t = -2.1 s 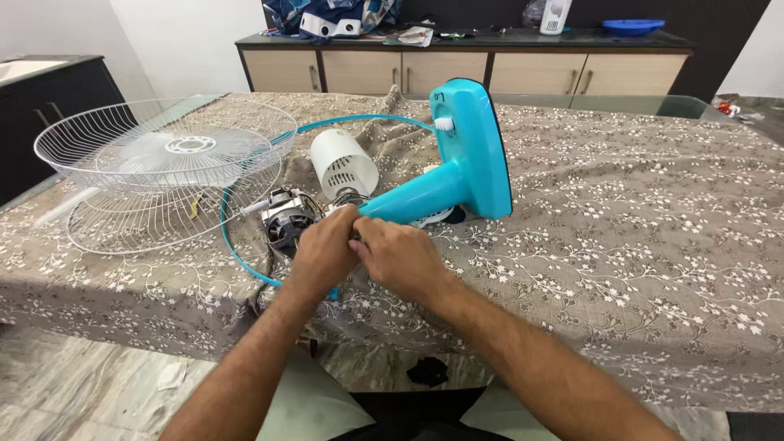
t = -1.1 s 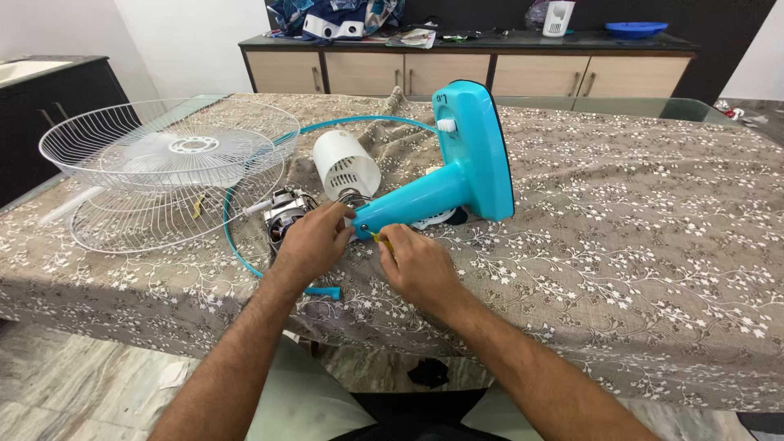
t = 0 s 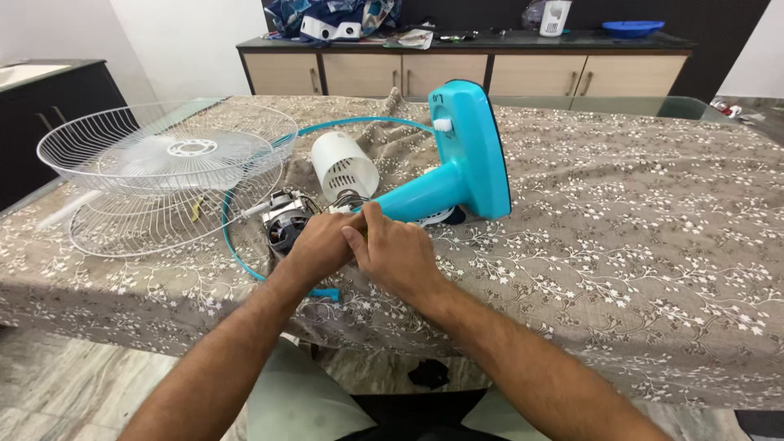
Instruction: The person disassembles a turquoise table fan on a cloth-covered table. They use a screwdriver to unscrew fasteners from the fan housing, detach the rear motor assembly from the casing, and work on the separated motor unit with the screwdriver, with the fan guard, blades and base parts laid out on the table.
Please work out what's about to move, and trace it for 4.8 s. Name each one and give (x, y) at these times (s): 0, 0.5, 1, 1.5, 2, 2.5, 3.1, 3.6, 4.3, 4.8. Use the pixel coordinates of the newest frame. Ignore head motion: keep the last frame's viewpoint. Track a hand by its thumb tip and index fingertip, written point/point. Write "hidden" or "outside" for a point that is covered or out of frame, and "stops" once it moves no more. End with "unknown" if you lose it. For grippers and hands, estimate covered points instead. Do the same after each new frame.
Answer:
yellow-handled screwdriver: hidden hidden hidden (417, 189) (410, 194) (412, 194) (407, 195) (406, 196) (399, 217) (356, 256)
fan motor assembly: (285, 222) (285, 222) (285, 222) (281, 212) (282, 209) (300, 230) (303, 224) stops
left hand: (360, 239)/(362, 222) (362, 239)/(364, 229) (359, 245)/(363, 233) (356, 244)/(348, 211) (366, 230)/(360, 201) (359, 218)/(355, 191) (357, 211)/(355, 188) (358, 227)/(361, 202) (356, 220)/(368, 200) (363, 217)/(371, 202)
right hand: (348, 229)/(371, 212) (343, 230)/(364, 208) (341, 233)/(357, 210) (432, 187)/(426, 192) (419, 203)/(420, 195) (422, 205)/(421, 192) (420, 208)/(419, 197) (420, 207)/(418, 197) (401, 230)/(406, 224) (365, 235)/(369, 224)

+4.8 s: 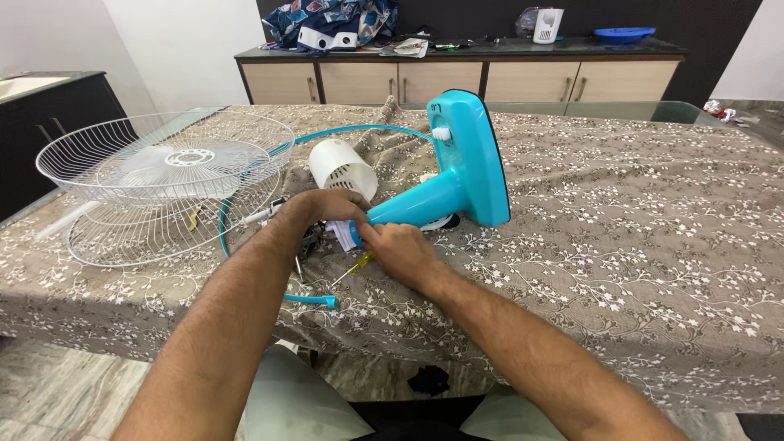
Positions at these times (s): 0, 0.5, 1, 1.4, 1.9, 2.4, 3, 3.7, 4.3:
turquoise fan base with stand: (454, 183) (454, 183) (455, 183) (455, 184) (457, 186) (455, 182) (516, 164) (490, 157) (490, 157)
yellow-handled screwdriver: (355, 266) (355, 266) (436, 247) (439, 232) (421, 220) (442, 228) (482, 196) (386, 230) (384, 224)
fan motor assembly: (307, 235) (307, 236) (295, 222) (304, 239) (293, 230) (293, 230) (293, 230) (298, 234) (327, 220)
left hand: (362, 226)/(370, 212) (354, 226)/(367, 215) (369, 242)/(364, 213) (363, 235)/(359, 211) (268, 196)/(258, 204) (390, 235)/(378, 203) (424, 223)/(438, 196) (286, 211)/(243, 215) (346, 234)/(302, 218)
right hand: (364, 244)/(368, 233) (371, 242)/(368, 237) (448, 247)/(447, 232) (431, 217)/(442, 215) (407, 209)/(407, 207) (420, 204)/(417, 210) (464, 178)/(473, 184) (360, 224)/(362, 199) (369, 230)/(367, 205)

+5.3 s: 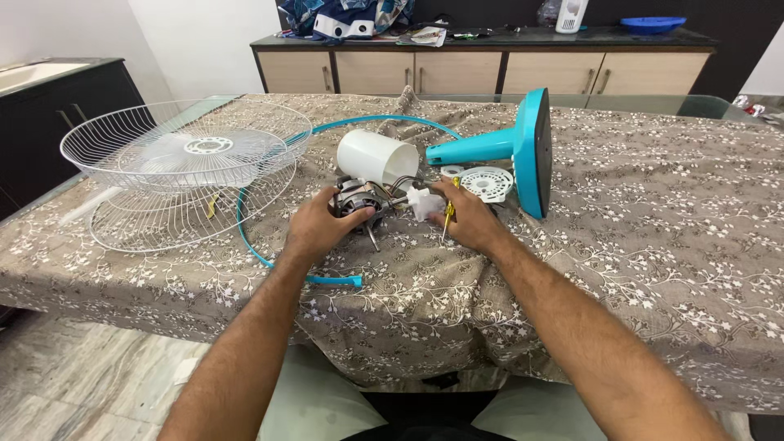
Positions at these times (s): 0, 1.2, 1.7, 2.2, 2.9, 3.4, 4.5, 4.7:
yellow-handled screwdriver: (450, 211) (442, 210) (443, 211) (424, 215) (427, 211) (433, 206) (466, 182) (473, 180)
fan motor assembly: (358, 205) (358, 205) (364, 205) (362, 209) (376, 209) (381, 208) stops
left hand: (369, 214)/(336, 194) (359, 260)/(353, 256) (305, 199)/(292, 185) (360, 199)/(345, 227) (374, 201)/(355, 223) (365, 195)/(352, 220) (377, 216)/(355, 182) (383, 230)/(364, 179)
right hand: (430, 218)/(434, 184) (424, 206)/(430, 190) (423, 207)/(430, 191) (408, 220)/(414, 187) (408, 214)/(412, 186) (418, 210)/(423, 187) (452, 172)/(452, 167) (458, 172)/(457, 180)

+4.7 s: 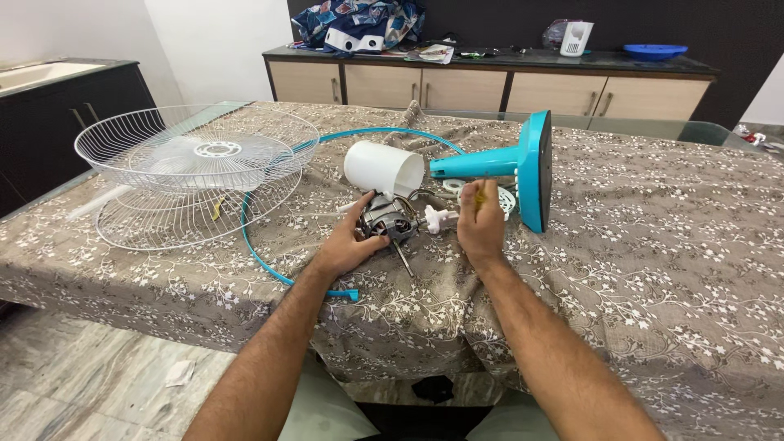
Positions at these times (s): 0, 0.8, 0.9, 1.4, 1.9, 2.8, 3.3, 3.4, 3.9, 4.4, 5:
yellow-handled screwdriver: (479, 196) (438, 215) (442, 211) (429, 226) (433, 219) (454, 188) (456, 186) (435, 197) (423, 222) stops
fan motor assembly: (390, 220) (387, 217) (386, 211) (397, 218) (394, 214) (409, 218) (410, 215) stops
left hand: (388, 240)/(372, 188) (405, 232)/(370, 193) (406, 218)/(363, 195) (384, 210)/(367, 206) (370, 191)/(369, 203) (375, 219)/(372, 217) (381, 211)/(378, 217) (380, 211)/(377, 214) (384, 226)/(374, 218) (391, 228)/(380, 194) (390, 225)/(380, 207)
right hand: (465, 187)/(464, 195) (427, 217)/(431, 227) (432, 210)/(431, 211) (421, 242)/(431, 248) (425, 233)/(430, 238) (444, 188)/(448, 196) (447, 185)/(444, 193) (432, 209)/(431, 215) (424, 221)/(428, 226) (427, 220)/(430, 228) (431, 218)/(434, 225)

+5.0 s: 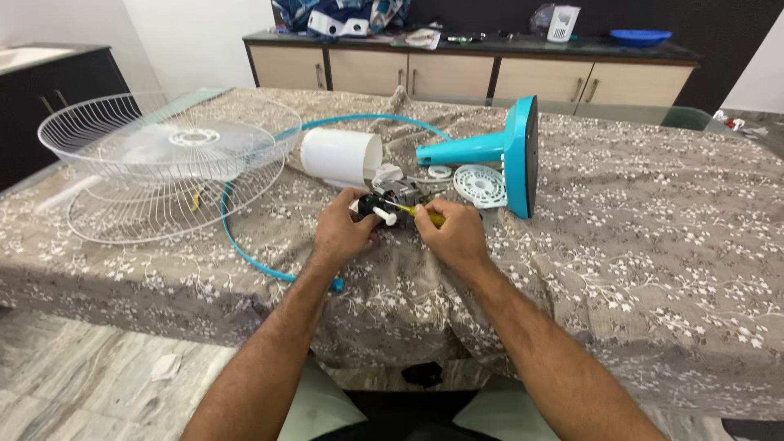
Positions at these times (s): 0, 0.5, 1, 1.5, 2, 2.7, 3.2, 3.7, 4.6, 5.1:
yellow-handled screwdriver: (414, 211) (408, 218) (410, 208) (409, 219) (399, 214) (395, 212) (395, 212) (393, 211) (386, 211) (384, 212)
fan motor assembly: (392, 205) (390, 207) (390, 194) (388, 205) (388, 208) (385, 206) (380, 210) (375, 208) stops
left hand: (378, 217)/(366, 199) (377, 222)/(366, 200) (377, 209)/(367, 189) (374, 224)/(363, 201) (378, 225)/(365, 202) (377, 224)/(363, 200) (374, 224)/(359, 202) (369, 226)/(351, 208) stops
right hand: (418, 210)/(422, 216) (411, 218)/(416, 224) (417, 206)/(424, 211) (416, 219)/(418, 225) (407, 218)/(427, 229) (401, 215)/(420, 227) (396, 211)/(423, 231) (393, 207)/(415, 221) (389, 212)/(416, 216) (386, 224)/(405, 214)

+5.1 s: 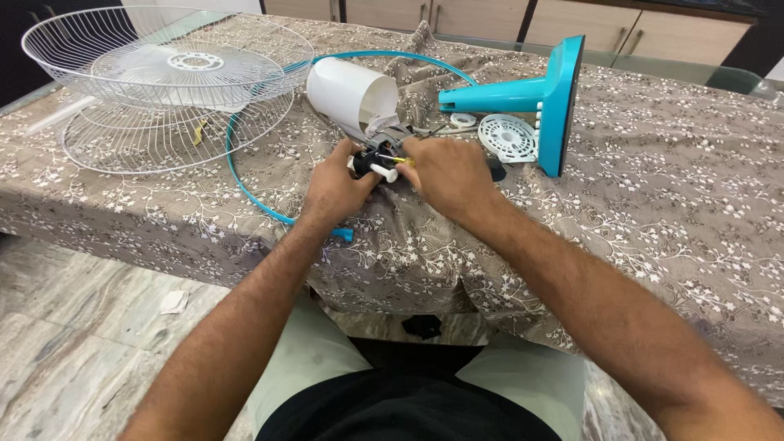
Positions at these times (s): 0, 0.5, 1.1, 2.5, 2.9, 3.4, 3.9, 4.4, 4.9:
right hand: (399, 172)/(420, 164) (399, 166)/(416, 163) (397, 159)/(414, 155) (400, 156)/(419, 174) (400, 159)/(417, 172) (397, 165)/(416, 171) (394, 168)/(414, 165) (401, 156)/(419, 176) (395, 158)/(416, 164)

